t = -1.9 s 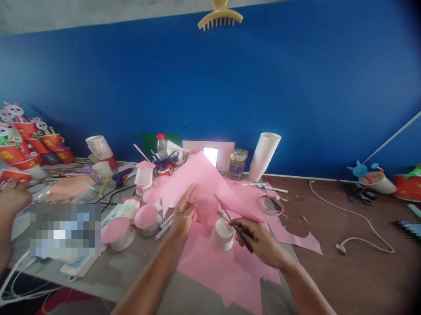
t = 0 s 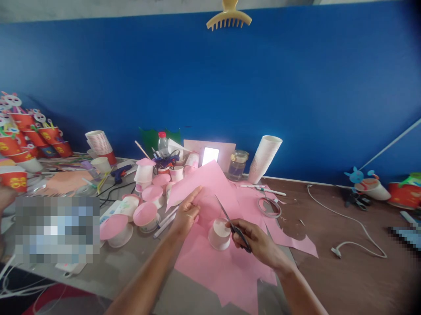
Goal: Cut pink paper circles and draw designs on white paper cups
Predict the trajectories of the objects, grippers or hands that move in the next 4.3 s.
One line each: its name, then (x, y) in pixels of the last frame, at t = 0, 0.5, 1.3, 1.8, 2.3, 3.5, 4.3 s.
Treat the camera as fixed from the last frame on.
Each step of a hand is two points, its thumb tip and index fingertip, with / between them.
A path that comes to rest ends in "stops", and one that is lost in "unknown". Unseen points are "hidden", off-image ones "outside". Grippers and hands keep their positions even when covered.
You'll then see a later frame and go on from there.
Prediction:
large pink paper sheet: (210, 186) (210, 187) (211, 191) (210, 197) (209, 195) (219, 198) (222, 203)
left hand: (203, 206)/(201, 190) (202, 206)/(200, 189) (199, 207)/(200, 189) (198, 209)/(202, 190) (198, 207)/(201, 189) (203, 213)/(208, 195) (202, 214)/(209, 196)
right hand: (233, 231)/(226, 229) (232, 231)/(226, 230) (232, 234)/(226, 234) (231, 240)/(226, 238) (233, 238)/(226, 238) (231, 237)/(224, 236) (234, 244)/(235, 250)

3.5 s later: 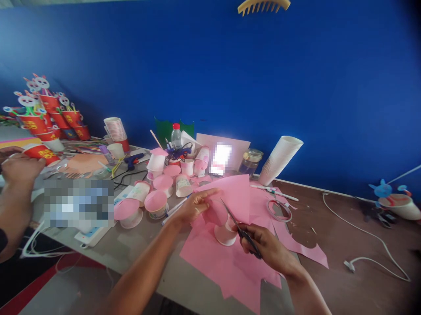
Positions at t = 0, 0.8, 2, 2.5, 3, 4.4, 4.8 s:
black-handled scissors: (241, 230) (241, 232) (242, 239) (269, 230) (274, 213) (295, 221) (288, 219)
large pink paper sheet: (229, 194) (232, 199) (232, 201) (223, 187) (239, 200) (277, 202) (268, 213)
left hand: (212, 207)/(218, 190) (211, 208)/(219, 191) (206, 211)/(220, 198) (206, 198)/(208, 180) (219, 210)/(217, 185) (221, 202)/(234, 200) (213, 193)/(228, 210)
right hand: (239, 233)/(231, 232) (242, 241)/(242, 246) (241, 245)/(235, 245) (286, 249)/(250, 224) (260, 213)/(264, 204) (280, 214)/(293, 209) (268, 220)/(282, 215)

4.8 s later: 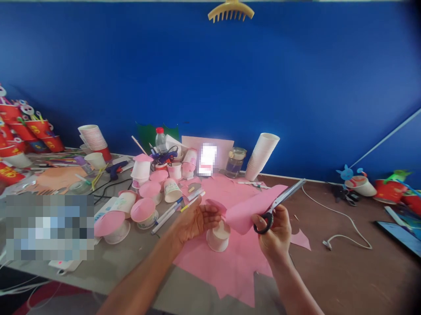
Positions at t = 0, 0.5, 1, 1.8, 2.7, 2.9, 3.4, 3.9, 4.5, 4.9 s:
black-handled scissors: (271, 211) (264, 229) (266, 211) (227, 230) (228, 227) (225, 232) (225, 227) stops
large pink paper sheet: (253, 208) (248, 216) (216, 192) (220, 187) (223, 196) (221, 186) (224, 183) (220, 180) (224, 183) (227, 185)
left hand: (202, 195)/(217, 210) (210, 208)/(219, 215) (191, 191)/(189, 193) (193, 192)/(195, 197) (189, 193)/(196, 191) (190, 191)/(198, 189) (191, 192)/(201, 187) (190, 190)/(201, 184) (200, 195)/(200, 200) (197, 194)/(198, 198)
right hand: (254, 214)/(266, 208) (247, 225)/(258, 217) (256, 223)/(253, 205) (228, 243)/(218, 231) (225, 231)/(221, 230) (223, 234)/(219, 235) (222, 230)/(219, 233) stops

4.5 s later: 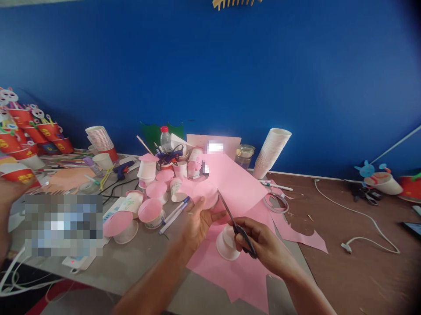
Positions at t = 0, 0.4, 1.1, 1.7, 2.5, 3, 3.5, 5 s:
large pink paper sheet: (234, 183) (238, 185) (261, 183) (257, 178) (256, 180) (257, 182) (254, 188) hidden
pink paper circle: (207, 198) (207, 200) (212, 204) (214, 204) (214, 204) (213, 204) (210, 203) hidden
left hand: (208, 196)/(208, 201) (205, 194)/(206, 198) (210, 197)/(222, 200) (212, 197)/(223, 202) (211, 198)/(221, 205) (212, 199)/(221, 204) (211, 198)/(216, 203) unknown

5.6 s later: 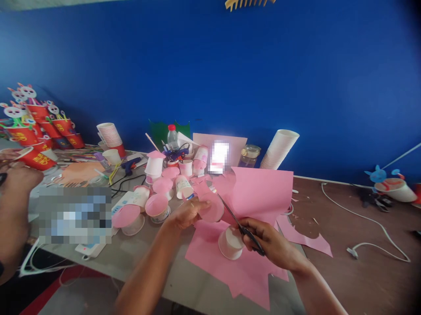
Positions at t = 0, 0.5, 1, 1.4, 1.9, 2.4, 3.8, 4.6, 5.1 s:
black-handled scissors: (241, 228) (245, 231) (247, 224) (255, 209) (244, 220) (245, 224) stops
large pink paper sheet: (259, 193) (258, 198) (247, 199) stops
pink paper circle: (212, 207) (210, 209) (207, 201) (205, 195) (216, 206) (217, 208) (219, 215) (218, 212) (215, 211)
right hand: (240, 232)/(239, 238) (243, 235)/(242, 240) (247, 227)/(244, 229) (253, 205)/(248, 206) (243, 224)/(237, 220) (244, 231)/(237, 225) (243, 228)/(238, 228) stops

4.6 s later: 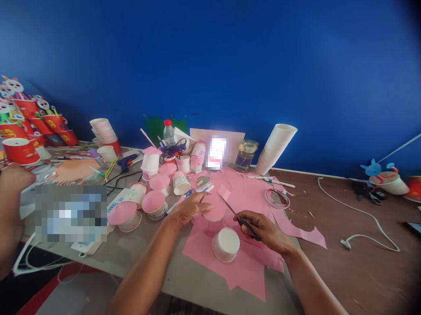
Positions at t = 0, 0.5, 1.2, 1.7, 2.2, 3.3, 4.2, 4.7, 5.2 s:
black-handled scissors: (240, 220) (239, 220) (239, 221) (238, 221) (237, 221) (240, 218) (242, 219) (247, 203) (249, 202)
pink paper circle: (214, 207) (212, 206) (211, 205) (210, 204) (208, 203) (208, 203) (212, 209) (221, 220) (217, 216)
left hand: (214, 208)/(216, 203) (212, 205)/(215, 201) (211, 204)/(215, 195) (210, 202)/(209, 203) (208, 200)/(209, 201) (209, 197)/(206, 202) (214, 202)/(213, 207) (224, 212)/(222, 217) (221, 209)/(217, 213)
right hand: (238, 221)/(235, 224) (238, 222)/(235, 224) (236, 224)/(234, 225) (236, 224)/(233, 224) (235, 225)/(233, 225) (239, 222)/(236, 223) (248, 221)/(237, 224) (240, 211)/(241, 197) (242, 206)/(244, 198)

